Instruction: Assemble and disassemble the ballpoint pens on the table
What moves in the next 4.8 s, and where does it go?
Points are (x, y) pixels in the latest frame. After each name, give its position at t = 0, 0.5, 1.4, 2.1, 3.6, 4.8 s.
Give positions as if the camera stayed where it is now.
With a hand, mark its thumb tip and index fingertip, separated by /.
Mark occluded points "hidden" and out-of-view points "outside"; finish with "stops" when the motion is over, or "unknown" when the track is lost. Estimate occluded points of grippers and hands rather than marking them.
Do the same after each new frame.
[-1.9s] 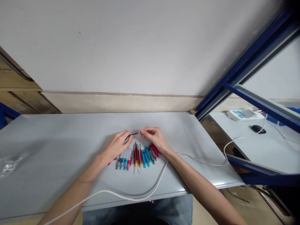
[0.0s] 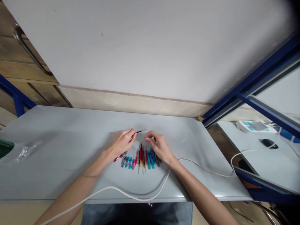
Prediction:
pink pen grip: (163, 153) (163, 153) hidden hidden (163, 146) (147, 134)
black ink refill: (138, 132) (140, 135) (143, 140) hidden hidden hidden
left hand: (136, 134)/(138, 136) (137, 136)/(140, 137) (142, 141)/(140, 143) (143, 141)/(144, 142) (141, 139)/(141, 141) (140, 138)/(141, 141)
right hand: (146, 138)/(145, 140) (151, 133)/(150, 132) (146, 136)/(149, 146) (147, 136)/(145, 147) (163, 144)/(164, 149) (151, 133)/(149, 134)

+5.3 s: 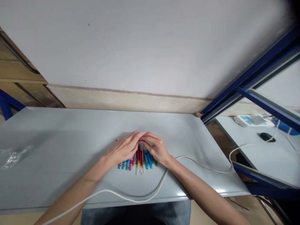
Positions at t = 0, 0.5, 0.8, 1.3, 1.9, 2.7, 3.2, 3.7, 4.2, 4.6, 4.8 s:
clear pen barrel with pink clicker: (129, 140) (132, 137) (133, 138) (134, 140) (135, 136) (140, 127) (139, 130) stops
pink pen grip: (142, 139) (145, 136) (147, 137) (146, 140) (149, 133) (155, 129) (152, 131) stops
clear pen barrel with pink clicker: hidden hidden hidden hidden hidden (116, 154) (119, 147) (122, 139) (125, 131) (130, 135) (132, 136)
red ink refill: hidden hidden hidden hidden hidden (142, 156) hidden hidden hidden (149, 138) (152, 136)
left hand: (137, 143)/(147, 133) (137, 138)/(140, 137) (137, 139)/(143, 136) (139, 141)/(142, 139) (139, 138)/(141, 136) (123, 125)/(125, 122) (121, 145)/(122, 144) (122, 143)/(123, 142) (129, 127)/(132, 125) (136, 133)/(140, 132) (137, 135)/(140, 135)
right hand: (143, 141)/(137, 141) (146, 136)/(143, 135) (147, 135)/(145, 139) (147, 135)/(150, 146) (147, 133)/(147, 135) (153, 128)/(153, 131) (146, 146)/(147, 149) (143, 143)/(143, 144) (143, 143)/(143, 146) (149, 128)/(150, 132) (153, 125)/(153, 128)

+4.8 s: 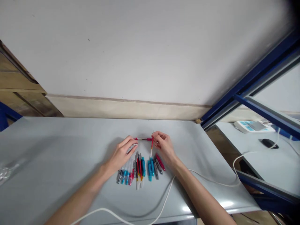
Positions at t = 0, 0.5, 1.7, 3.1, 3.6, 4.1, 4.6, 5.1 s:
clear pen barrel with pink clicker: (131, 147) (130, 149) (125, 149) (125, 153) (125, 151) (122, 150) (120, 148) (122, 145)
pink pen grip: (160, 162) (160, 162) (160, 162) (160, 162) (160, 162) (159, 162) (157, 144) (147, 140)
red ink refill: (152, 146) (146, 140) hidden hidden (138, 146) (137, 147) (135, 146) (133, 146)
left hand: (136, 146)/(139, 145) (136, 147)/(137, 147) (132, 145)/(134, 147) (139, 153)/(136, 154) (135, 149)/(140, 147) (135, 149)/(135, 149) (133, 146)/(131, 148) (135, 147)/(123, 150)
right hand: (152, 135)/(153, 138) (153, 134)/(152, 136) (136, 159)/(136, 157) (139, 151)/(140, 152) (160, 153)/(157, 152) (161, 162)/(163, 166) (158, 145)/(158, 147) (149, 139)/(149, 141)

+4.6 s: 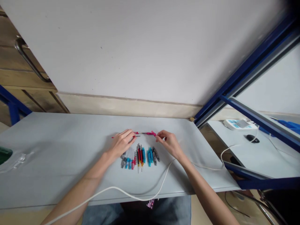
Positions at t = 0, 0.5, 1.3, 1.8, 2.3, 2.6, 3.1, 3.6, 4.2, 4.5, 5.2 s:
clear pen barrel with pink clicker: (125, 137) (126, 135) (128, 137) (130, 139) (131, 139) (131, 139) (131, 139) (133, 138) (133, 136) (135, 137) (136, 138)
pink pen grip: (156, 135) (147, 132) (143, 136) (144, 135) (146, 135) (147, 134) (147, 134) (147, 135) (145, 135) (147, 136) (147, 137)
left hand: (136, 136)/(134, 139) (137, 137)/(127, 140) (122, 135)/(129, 144) (126, 137)/(131, 147) (133, 137)/(134, 147) (138, 138)/(135, 145) (138, 139)/(135, 146) (137, 138)/(140, 138) (137, 137)/(138, 135) (138, 139)/(142, 136) (138, 139)/(143, 137)
right hand: (156, 136)/(157, 139) (149, 131)/(149, 133) (146, 136)/(145, 137) (147, 134)/(146, 136) (150, 132)/(147, 134) (152, 131)/(149, 133) (152, 132)/(148, 133) (148, 136)/(146, 135) (148, 135)/(146, 133) (150, 132)/(147, 134) (148, 134)/(146, 139)

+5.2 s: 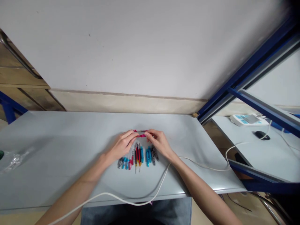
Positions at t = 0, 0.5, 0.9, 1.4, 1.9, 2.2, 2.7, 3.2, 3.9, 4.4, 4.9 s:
clear pen barrel with pink clicker: (133, 137) (132, 136) (133, 135) (133, 136) (132, 133) (133, 132) (134, 132) (138, 134) (136, 138) stops
pink pen grip: (145, 136) (144, 134) (144, 133) (145, 135) (146, 132) (147, 131) (147, 130) (151, 134) (152, 136) stops
left hand: (135, 138)/(141, 136) (135, 137)/(140, 135) (135, 136)/(141, 133) (135, 136)/(138, 135) (134, 134)/(137, 132) (132, 132)/(135, 131) (133, 133)/(135, 132) (129, 132)/(129, 134) (124, 137)/(124, 137) (125, 133)/(123, 136) (110, 138)/(118, 146)
right hand: (145, 133)/(145, 138) (144, 134)/(144, 137) (146, 132)/(147, 139) (147, 131)/(148, 140) (150, 128)/(149, 138) (150, 129)/(149, 134) (150, 128)/(151, 136) (153, 134)/(152, 134) (139, 149)/(137, 148) (141, 143)/(140, 144) (141, 143)/(141, 146)

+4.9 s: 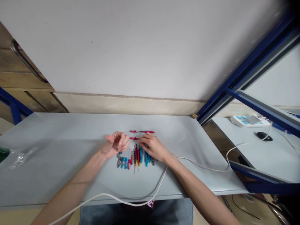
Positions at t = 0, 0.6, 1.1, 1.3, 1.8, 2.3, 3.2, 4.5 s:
clear pen barrel with gray clicker: (120, 154) (120, 154) (120, 154) (120, 154) (120, 154) (121, 139) (129, 136) (126, 137)
black ink refill: (135, 156) (135, 156) (135, 156) (135, 156) (135, 156) (134, 156) (145, 130) (133, 135)
left hand: (109, 136)/(118, 145) (110, 139)/(118, 148) (122, 132)/(115, 139) (124, 142)/(119, 145) (123, 142)/(119, 145) (125, 138)/(123, 140) (125, 141)/(137, 135) (131, 136)/(132, 137)
right hand: (140, 144)/(140, 146) (140, 144)/(140, 147) (140, 150)/(139, 149) (142, 150)/(140, 151) (138, 149)/(139, 149) (137, 143)/(138, 148) (153, 125)/(152, 127) (132, 167)/(132, 163)

